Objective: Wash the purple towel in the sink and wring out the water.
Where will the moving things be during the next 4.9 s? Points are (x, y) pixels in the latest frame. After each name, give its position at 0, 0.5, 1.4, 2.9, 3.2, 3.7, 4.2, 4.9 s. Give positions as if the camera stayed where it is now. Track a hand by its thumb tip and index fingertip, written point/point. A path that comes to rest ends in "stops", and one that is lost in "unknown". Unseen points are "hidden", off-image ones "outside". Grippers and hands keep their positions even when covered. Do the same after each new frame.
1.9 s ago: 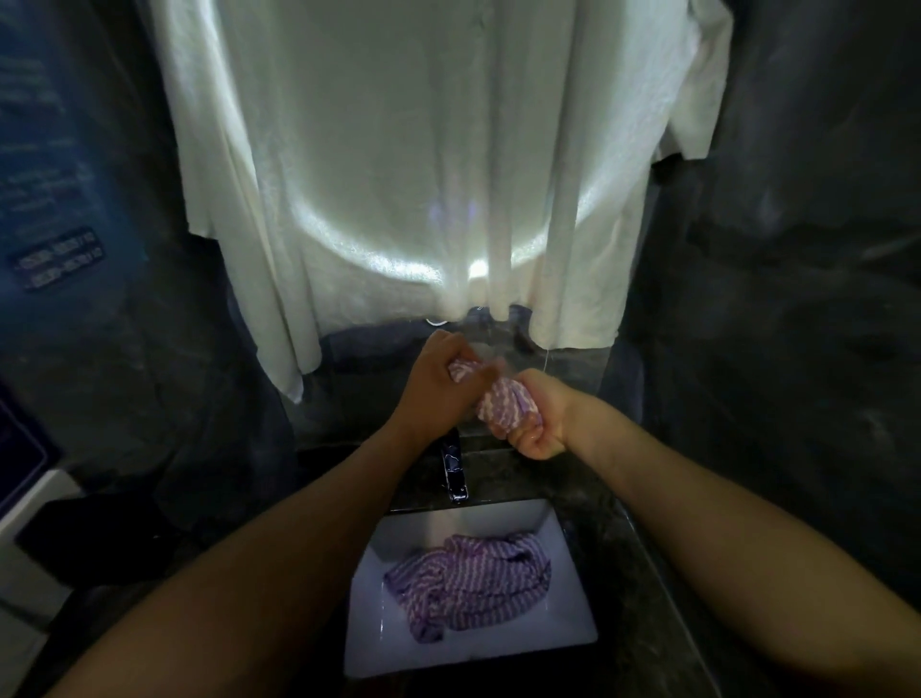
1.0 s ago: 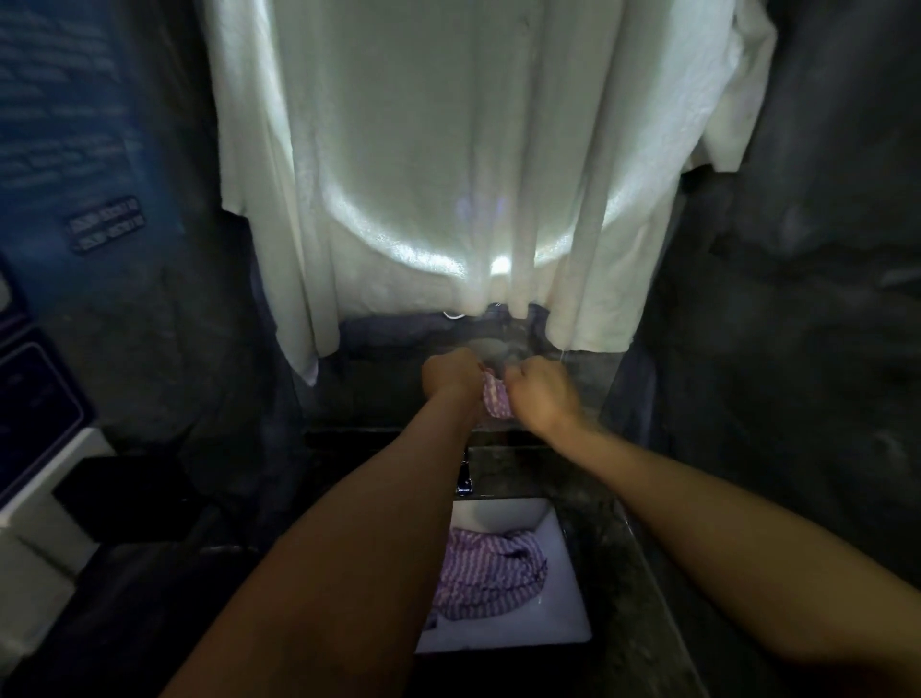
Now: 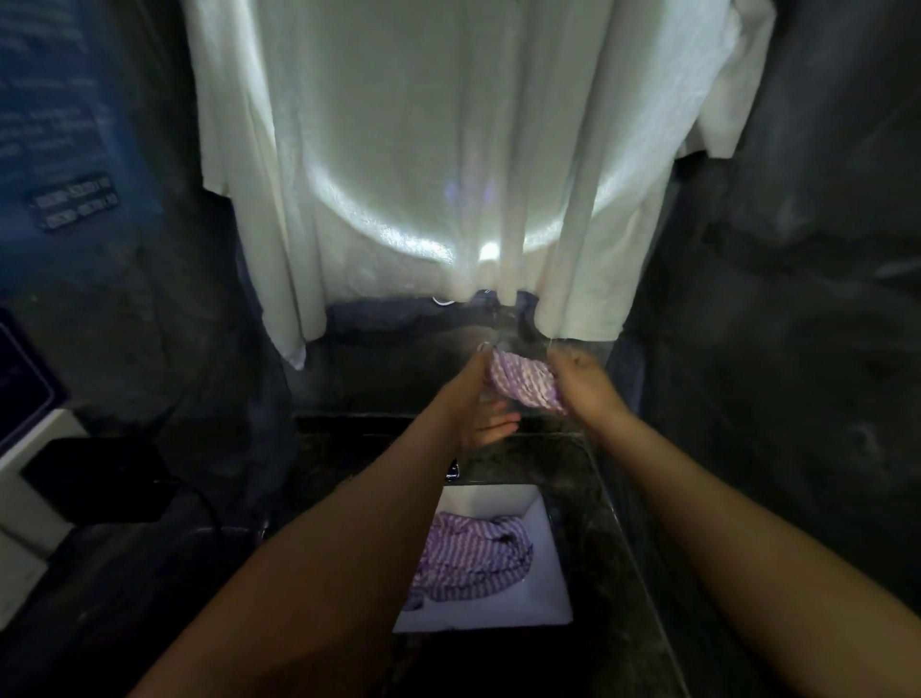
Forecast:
purple striped towel: (525, 380) (581, 437) outside hidden hidden hidden hidden hidden
left hand: (502, 351)/(503, 382) (541, 400)/(568, 405) outside unknown
right hand: (550, 350)/(541, 374) (624, 410)/(615, 440) outside unknown

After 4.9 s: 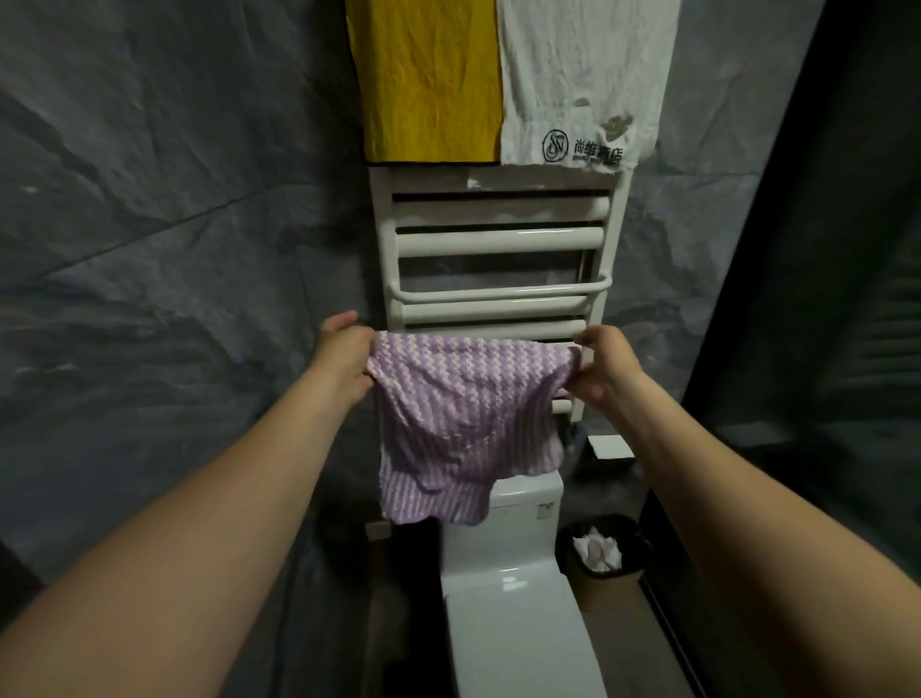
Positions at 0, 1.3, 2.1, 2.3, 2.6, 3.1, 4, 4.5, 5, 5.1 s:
purple striped towel: (466, 417) (480, 529) (479, 573) (477, 561) (479, 432) (529, 500) (489, 382) (459, 280) (463, 309) (464, 300)
left hand: (371, 346)/(360, 314) (378, 390)/(377, 388) (367, 466)/(366, 478) (373, 436)/(379, 444) (384, 388)/(392, 392) (401, 396)/(419, 398) (400, 293)/(408, 290) (382, 194)/(393, 178) (406, 247)/(413, 241) (400, 215)/(406, 209)
right hand: (567, 347)/(569, 342) (570, 417)/(571, 426) (565, 438)/(566, 445) (569, 436)/(571, 440) (570, 396)/(565, 395) (582, 408)/(575, 420) (524, 330)/(524, 343) (540, 168)/(535, 182) (538, 236)/(532, 250) (543, 208)/(537, 224)

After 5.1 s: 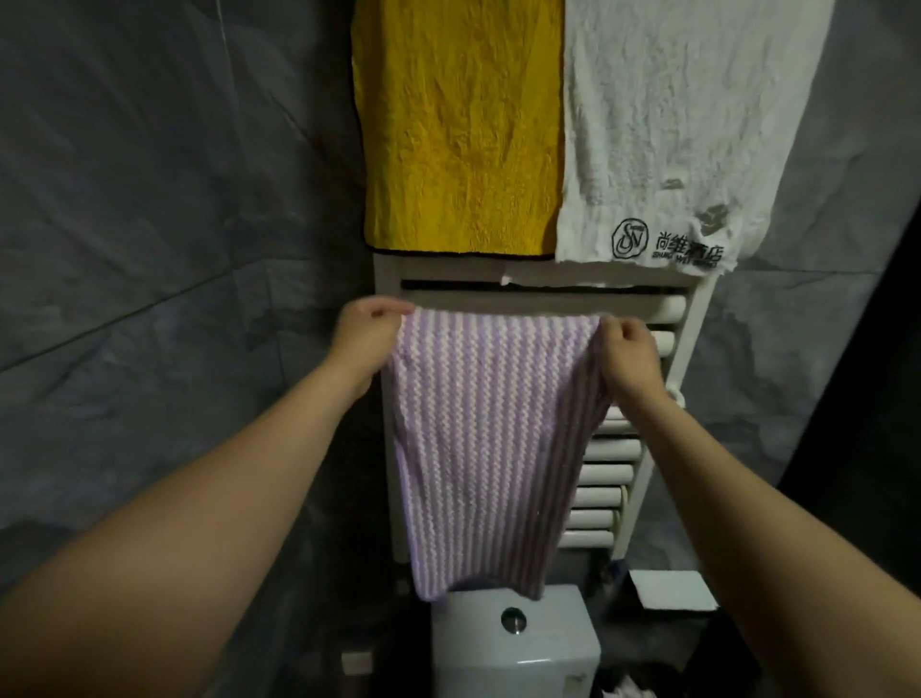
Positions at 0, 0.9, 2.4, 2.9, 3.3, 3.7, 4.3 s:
purple striped towel: (489, 443) (505, 397) (504, 473) (519, 460) (522, 476) (458, 468) (479, 478)
left hand: (407, 319)/(416, 311) (416, 318)/(430, 307) (466, 387)/(448, 408) (449, 397)/(456, 406) (446, 409)/(437, 409) (395, 378)/(383, 389) (397, 401)/(403, 399)
right hand: (608, 319)/(599, 340) (615, 317)/(607, 331) (565, 368)/(568, 397) (599, 384)/(594, 378) (605, 406)/(607, 409) (563, 398)/(550, 382) (566, 413)/(568, 404)

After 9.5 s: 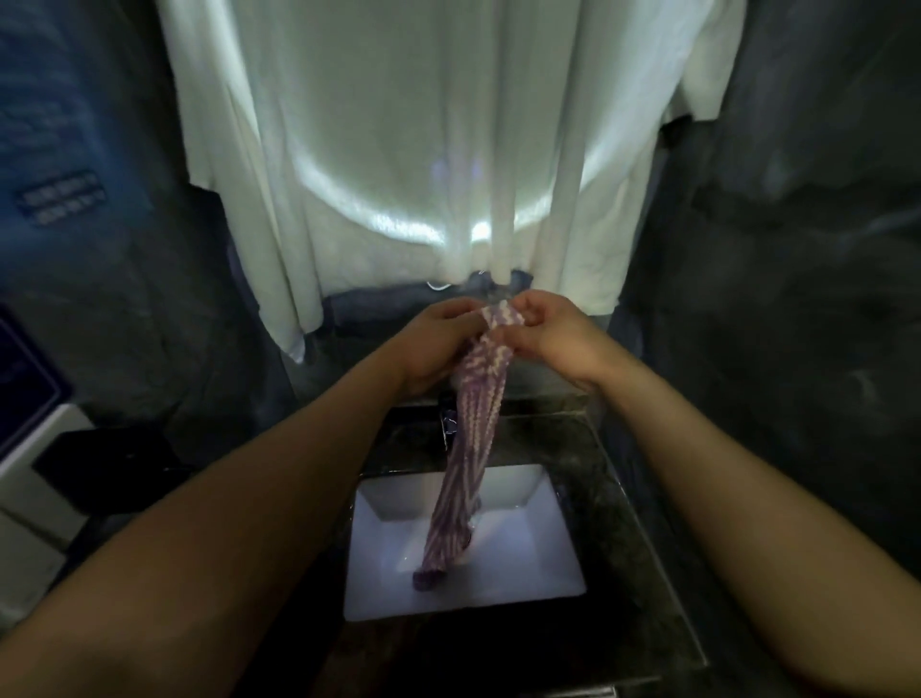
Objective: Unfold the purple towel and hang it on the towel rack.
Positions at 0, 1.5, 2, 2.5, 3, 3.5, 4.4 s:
purple striped towel: (471, 439) (515, 443) (474, 375) (496, 392) (489, 402) (491, 412) (471, 419)
left hand: (494, 324)/(502, 326) (423, 417)/(431, 416) (496, 435)/(469, 358) (475, 372)/(479, 354) (479, 386)/(470, 382) (465, 420)/(456, 375) (465, 394)/(466, 400)
right hand: (495, 333)/(498, 322) (483, 389)/(471, 360) (455, 314)/(453, 285) (529, 379)/(498, 384) (511, 390)/(472, 390) (506, 398)/(485, 410) (477, 395)/(481, 415)

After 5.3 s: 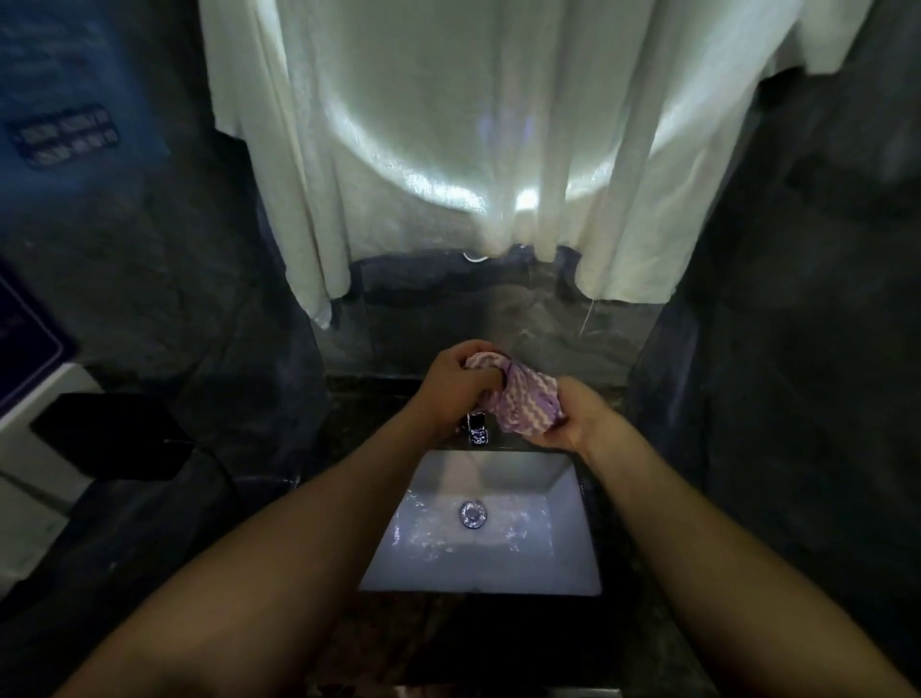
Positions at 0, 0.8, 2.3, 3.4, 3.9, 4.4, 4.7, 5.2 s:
purple striped towel: (521, 394) (499, 385) (523, 368) (500, 407) (520, 352) (511, 343) (506, 359) (500, 384)
left hand: (501, 383)/(511, 364) (495, 343)/(492, 366) (512, 317)/(524, 315) (478, 351)/(480, 358) (489, 337)/(508, 308) (524, 292)/(520, 276) (506, 313)/(511, 313) (493, 338)/(492, 349)
right hand: (529, 383)/(507, 385) (512, 361)/(501, 374) (534, 402)/(506, 411) (498, 418)/(502, 415) (533, 381)/(521, 397) (507, 382)/(505, 393) (486, 395)/(504, 396) (473, 406)/(486, 414)

